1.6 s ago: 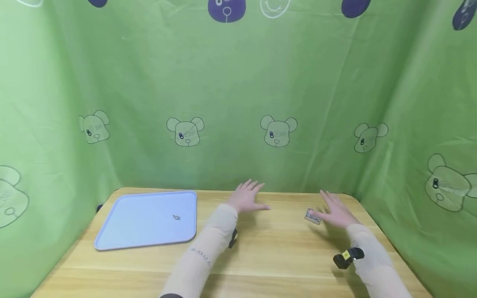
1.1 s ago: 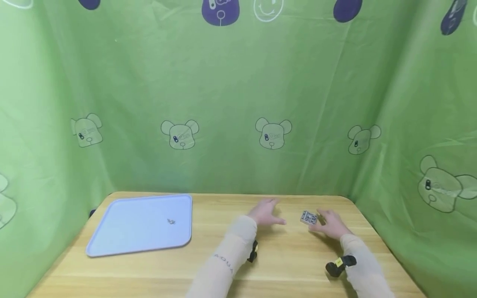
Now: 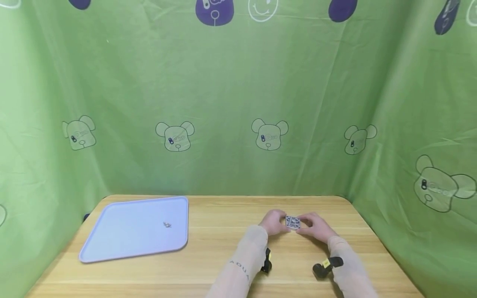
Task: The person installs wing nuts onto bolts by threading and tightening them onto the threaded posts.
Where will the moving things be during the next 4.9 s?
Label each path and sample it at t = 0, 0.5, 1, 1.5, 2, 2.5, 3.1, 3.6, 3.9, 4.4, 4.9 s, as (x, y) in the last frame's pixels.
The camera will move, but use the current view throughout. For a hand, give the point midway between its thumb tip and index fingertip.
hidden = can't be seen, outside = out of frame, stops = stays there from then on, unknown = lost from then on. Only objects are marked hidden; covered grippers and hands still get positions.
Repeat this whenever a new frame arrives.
square metal plate with bolt: (293, 223) (280, 225) (263, 228) (249, 233) (237, 238) stops
left hand: (299, 221) (286, 224) (269, 227) (255, 231) (244, 237) (235, 230) (195, 202) (182, 214) (179, 219) stops
right hand: (307, 223) (295, 226) (279, 229) (264, 233) (254, 238) stops

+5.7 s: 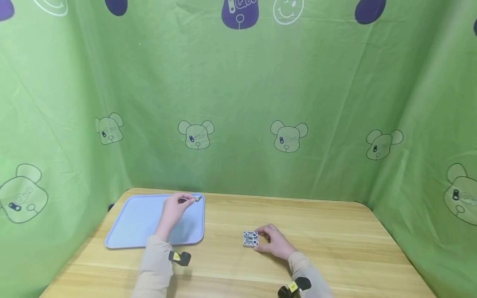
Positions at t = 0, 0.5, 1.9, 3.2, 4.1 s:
metal wing nut: (198, 199) (225, 204) (247, 231) stops
left hand: (207, 198) (232, 202) (256, 230) (256, 231) (261, 226)

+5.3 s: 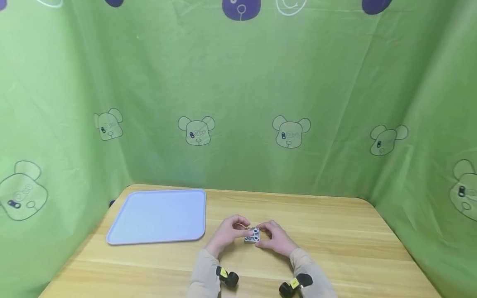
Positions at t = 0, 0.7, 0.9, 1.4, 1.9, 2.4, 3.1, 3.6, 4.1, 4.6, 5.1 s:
left hand: (262, 227) (263, 229) (263, 229) (263, 227) (263, 217) (265, 221) (264, 224) (264, 224) stops

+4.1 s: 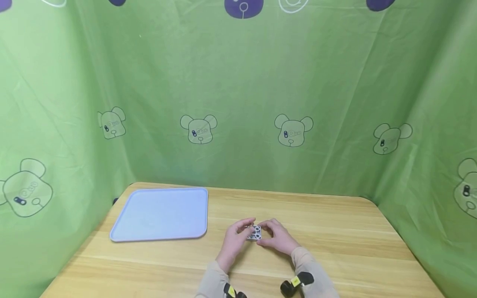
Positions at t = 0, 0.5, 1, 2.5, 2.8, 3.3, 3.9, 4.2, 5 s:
left hand: (265, 222) (263, 220) (262, 221) (255, 220) (256, 219) (258, 219) (265, 226) stops

